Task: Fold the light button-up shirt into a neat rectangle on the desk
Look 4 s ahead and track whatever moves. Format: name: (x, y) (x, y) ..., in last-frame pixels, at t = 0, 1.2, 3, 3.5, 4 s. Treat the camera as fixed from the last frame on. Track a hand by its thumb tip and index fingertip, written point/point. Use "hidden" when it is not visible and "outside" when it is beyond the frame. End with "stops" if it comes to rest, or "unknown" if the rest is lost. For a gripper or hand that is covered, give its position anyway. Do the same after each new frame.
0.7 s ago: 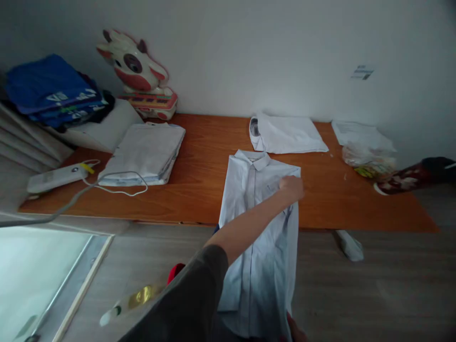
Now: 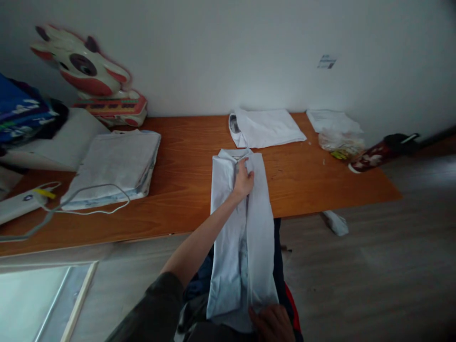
left hand: (251, 173)/(249, 159) (268, 199)/(269, 185) (269, 196)/(267, 180) stops
right hand: (261, 319)/(250, 311) (272, 300)/(272, 301) (282, 314)/(285, 321) (262, 233)/(259, 229) (287, 336)/outside

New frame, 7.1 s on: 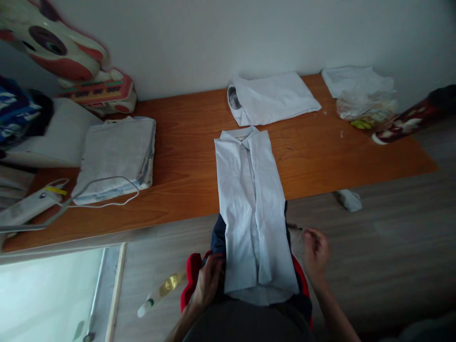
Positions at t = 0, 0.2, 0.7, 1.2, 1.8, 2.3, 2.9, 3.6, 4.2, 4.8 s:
light button-up shirt: (253, 211) (253, 211) (255, 217) (251, 196) (248, 165) (247, 166) (246, 169) (248, 174) (248, 172) (249, 167)
right hand: (307, 238)/(306, 225) (297, 261)/(293, 250) (298, 265)/(284, 260) (285, 216)/(283, 208) (266, 146)/(267, 137) (263, 136)/(263, 132) (280, 201)/(282, 179) (284, 198)/(286, 184) (272, 170)/(277, 156) (264, 137)/(265, 134)

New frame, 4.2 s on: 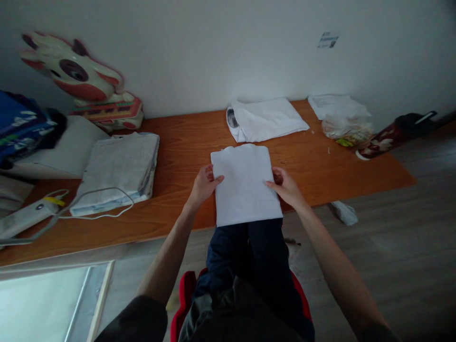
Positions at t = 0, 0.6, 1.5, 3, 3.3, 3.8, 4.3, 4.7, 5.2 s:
left hand: (223, 177)/(213, 166) (222, 149)/(219, 150) (216, 149)/(215, 138) (222, 159)/(219, 149) (216, 161)/(216, 152) (213, 155)/(213, 150) (218, 156)/(216, 147) (222, 158)/(220, 149) (222, 158)/(221, 150)
right hand: (267, 182)/(271, 169) (259, 152)/(261, 150) (258, 146)/(264, 138) (246, 161)/(255, 145) (247, 161)/(257, 144) (253, 155)/(262, 141) (250, 158)/(258, 145) (248, 156)/(255, 147) (249, 154)/(254, 147)

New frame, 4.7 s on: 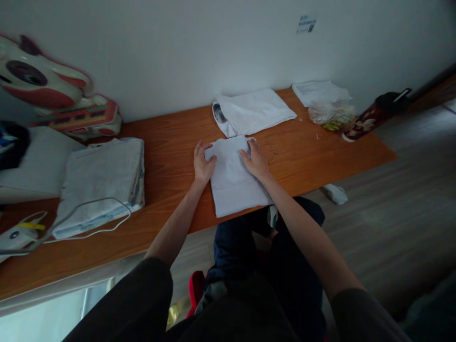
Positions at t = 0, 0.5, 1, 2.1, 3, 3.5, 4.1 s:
left hand: (215, 156)/(211, 146) (215, 156)/(212, 147) (212, 156)/(212, 148) (213, 156)/(213, 148) (228, 161)/(229, 148) (227, 160)/(228, 148) (214, 156)/(209, 149)
right hand: (241, 150)/(247, 140) (242, 148)/(246, 140) (242, 148)/(245, 141) (241, 149)/(245, 140) (227, 183)/(219, 173) (230, 227)/(218, 200) (271, 215)/(265, 214)

